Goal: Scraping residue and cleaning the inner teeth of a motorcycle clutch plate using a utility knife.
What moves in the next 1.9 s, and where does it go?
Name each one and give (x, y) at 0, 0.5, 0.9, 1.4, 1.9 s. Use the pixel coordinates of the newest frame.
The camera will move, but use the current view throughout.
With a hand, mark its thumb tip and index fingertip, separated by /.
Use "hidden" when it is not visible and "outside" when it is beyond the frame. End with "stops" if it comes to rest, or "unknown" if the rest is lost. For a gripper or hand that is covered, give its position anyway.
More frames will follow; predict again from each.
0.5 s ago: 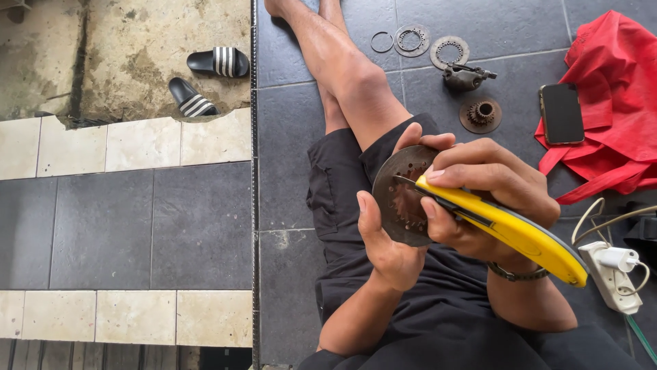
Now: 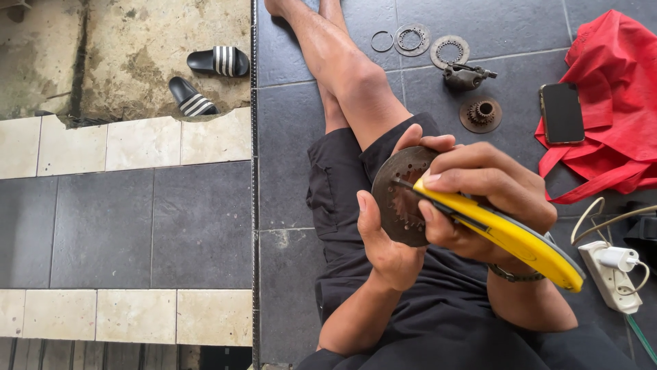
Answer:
dark metal clutch plate: (411, 195) (436, 200) (444, 194) (442, 195) (459, 203)
yellow utility knife: (503, 231) (547, 205) (564, 180) (556, 158) (567, 146)
left hand: (367, 191)/(417, 130) (382, 192)/(413, 147) (395, 173)/(416, 152) (379, 180)/(417, 138) (479, 273)/(437, 136)
right hand: (424, 203)/(436, 185) (505, 179)/(523, 152) (531, 153)/(535, 128) (521, 137)/(516, 115) (531, 124)/(520, 106)

